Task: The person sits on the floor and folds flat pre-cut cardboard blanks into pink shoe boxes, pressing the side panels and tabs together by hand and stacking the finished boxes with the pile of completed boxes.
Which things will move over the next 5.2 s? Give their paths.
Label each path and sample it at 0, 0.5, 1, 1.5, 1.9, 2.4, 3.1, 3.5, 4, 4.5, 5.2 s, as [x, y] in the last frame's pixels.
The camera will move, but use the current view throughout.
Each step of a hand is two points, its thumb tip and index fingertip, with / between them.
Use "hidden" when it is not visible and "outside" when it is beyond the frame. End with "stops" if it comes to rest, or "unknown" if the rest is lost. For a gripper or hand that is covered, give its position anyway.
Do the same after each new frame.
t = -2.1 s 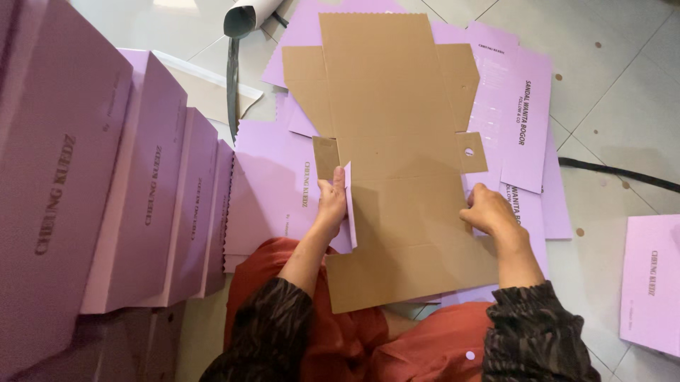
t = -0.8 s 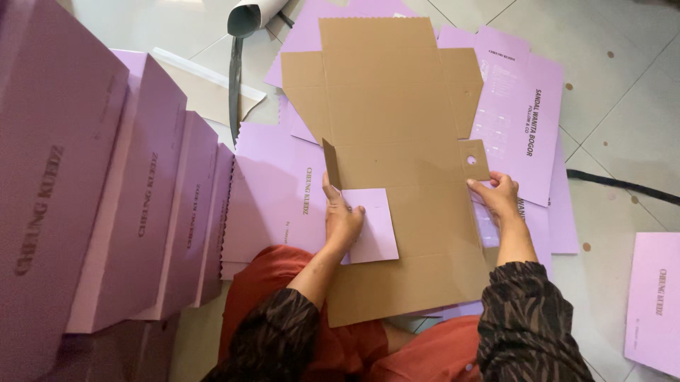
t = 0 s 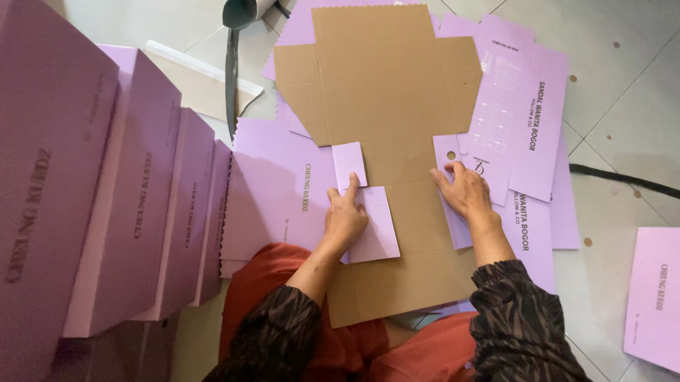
pink and brown cardboard box blank: [391, 161] [410, 147] [433, 127] [437, 130] [439, 127] [446, 138] [444, 139] [447, 129] [440, 138] [427, 130] [413, 122]
left hand: [359, 209]/[352, 174] [364, 177]/[348, 154] [343, 191]/[313, 158] [335, 195]/[323, 156] [337, 183]/[324, 158] [347, 168]/[335, 141] [355, 170]/[329, 139] [361, 214]/[361, 174] [392, 230]/[411, 190] [394, 208]/[389, 195] [407, 236]/[395, 212]
right hand: [431, 167]/[446, 163] [512, 187]/[515, 186] [487, 210]/[493, 218] [502, 215]/[542, 174] [423, 251]/[421, 194] [440, 227]/[436, 232] [440, 222]/[445, 227] [424, 209]/[449, 194] [401, 201]/[415, 191] [452, 256]/[438, 236] [435, 242]/[410, 221]

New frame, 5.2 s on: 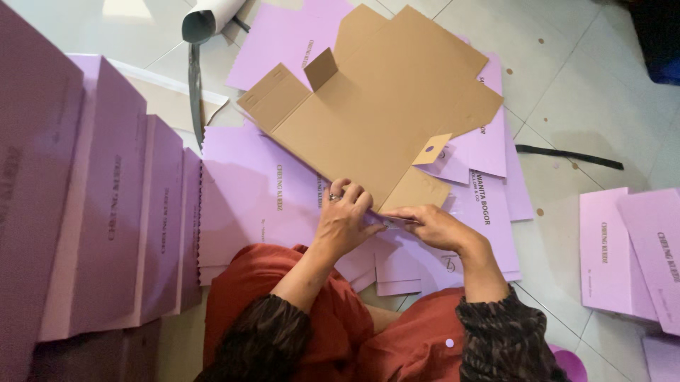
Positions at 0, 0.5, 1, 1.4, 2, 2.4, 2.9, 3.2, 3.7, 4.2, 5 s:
pink and brown cardboard box blank: [374, 119] [366, 116] [365, 111] [364, 112] [359, 117] [357, 116] [355, 117] [359, 113] [370, 128] [368, 134] [413, 137]
left hand: [381, 226]/[368, 205] [369, 220]/[359, 207] [365, 219]/[357, 209] [364, 220]/[357, 210] [373, 225]/[362, 219] [375, 218]/[361, 222] [367, 215]/[357, 221] [365, 212]/[356, 215] [348, 215]/[352, 210] [356, 219]/[351, 202] [362, 220]/[364, 219]
right hand: [407, 230]/[382, 212] [383, 227]/[363, 209] [386, 229]/[364, 209] [388, 234]/[367, 211] [394, 242]/[382, 200] [408, 232]/[393, 197] [408, 213]/[402, 194] [407, 202]/[405, 186] [390, 205]/[390, 190] [359, 228]/[363, 209] [381, 225]/[390, 207]

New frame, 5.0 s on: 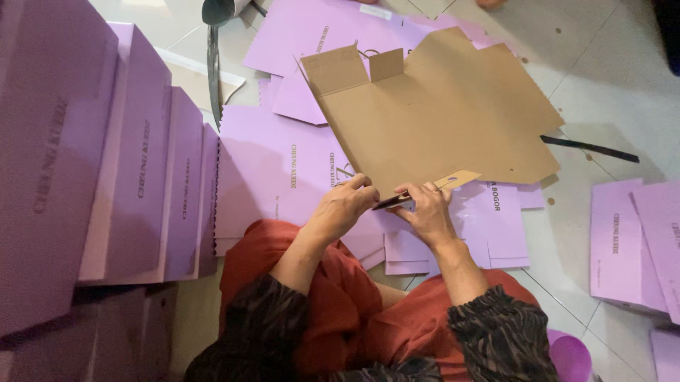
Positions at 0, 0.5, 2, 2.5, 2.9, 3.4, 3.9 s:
left hand: [371, 203]/[373, 202] [381, 213]/[382, 211] [389, 230]/[392, 225] [406, 229]/[397, 226] [413, 221]/[402, 222] [401, 222]/[400, 220] [402, 217]/[403, 216]
right hand: [390, 210]/[399, 192] [397, 215]/[391, 185] [402, 221]/[398, 225] [413, 227]/[405, 232] [416, 236]/[411, 241] stops

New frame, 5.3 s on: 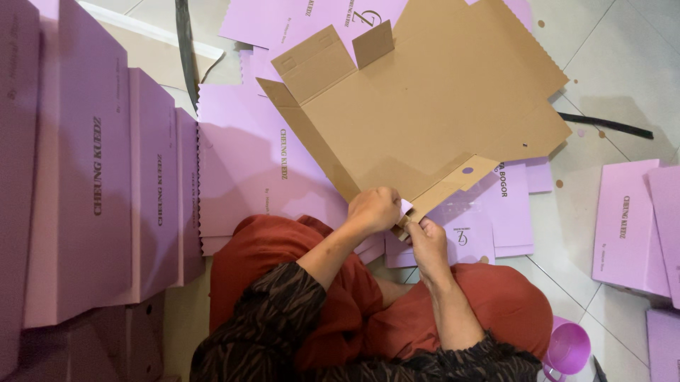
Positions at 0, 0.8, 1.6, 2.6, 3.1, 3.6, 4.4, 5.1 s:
pink and brown cardboard box blank: [421, 106] [418, 105] [407, 107] [411, 106] [411, 106] [423, 105] [464, 137] [469, 137]
left hand: [395, 208]/[396, 204] [398, 205]/[397, 203] [396, 199]/[396, 201] [396, 213]/[394, 205] [397, 211]/[398, 203] [400, 212]/[405, 208] [385, 196]/[389, 199] [367, 186]/[374, 185]
right hand: [408, 223]/[401, 226] [408, 224]/[404, 228] [397, 223]/[395, 227] [396, 223]/[396, 225] [398, 218]/[399, 224] [424, 202]/[429, 205] [394, 195]/[385, 196] [382, 187]/[380, 184]

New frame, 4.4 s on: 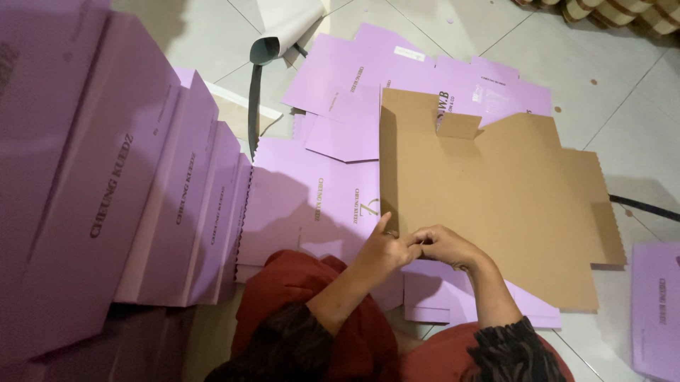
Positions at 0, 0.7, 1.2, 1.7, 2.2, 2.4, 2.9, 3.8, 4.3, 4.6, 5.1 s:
pink and brown cardboard box blank: [487, 202] [491, 201] [494, 209] [494, 221] [494, 224] [490, 223] [454, 186] [401, 154] [407, 148] [429, 149] [440, 137]
left hand: [408, 250]/[411, 253] [391, 237]/[397, 237] [392, 246]/[397, 247] [387, 243]/[389, 245] [382, 251]/[388, 254] [376, 259]/[384, 258] [384, 278]/[385, 272] [420, 245]/[418, 230] [334, 181]/[329, 161] stops
right hand: [417, 250]/[407, 251] [405, 241]/[403, 238] [398, 252]/[396, 254] [396, 246]/[396, 251] [408, 265]/[403, 257] [406, 266]/[398, 261] [403, 268]/[397, 262] [450, 252]/[435, 244] [422, 238]/[411, 233] [470, 242]/[461, 213] [427, 230]/[428, 222]

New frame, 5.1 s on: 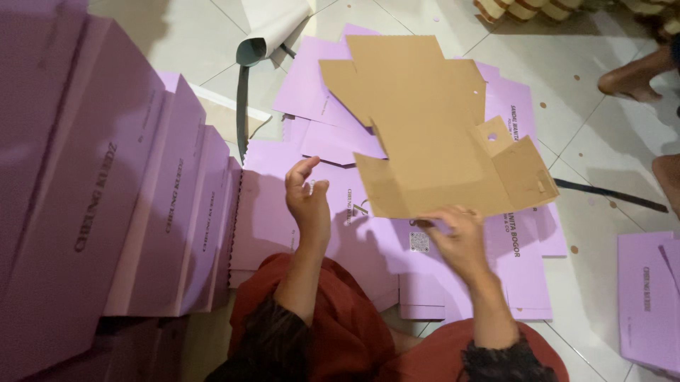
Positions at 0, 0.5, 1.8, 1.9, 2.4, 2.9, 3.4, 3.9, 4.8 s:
pink and brown cardboard box blank: [430, 136] [413, 145] [366, 138] [363, 127] [406, 118] [372, 141] [367, 140] [366, 143] [420, 170]
left hand: [326, 185]/[319, 164] [423, 231]/[407, 173] [371, 195]/[347, 162] [373, 196]/[355, 165] [381, 190]/[374, 165] [365, 190]/[350, 177] [382, 259]/[370, 200] [374, 249]/[361, 221] [344, 189]/[313, 172]
right hand: [420, 228]/[420, 220] [463, 268]/[470, 256] [404, 259]/[426, 214] [396, 259]/[416, 220] [378, 249]/[399, 250] [412, 222]/[424, 226] [387, 235]/[387, 234] [473, 173]/[518, 145] [443, 235]/[447, 234]

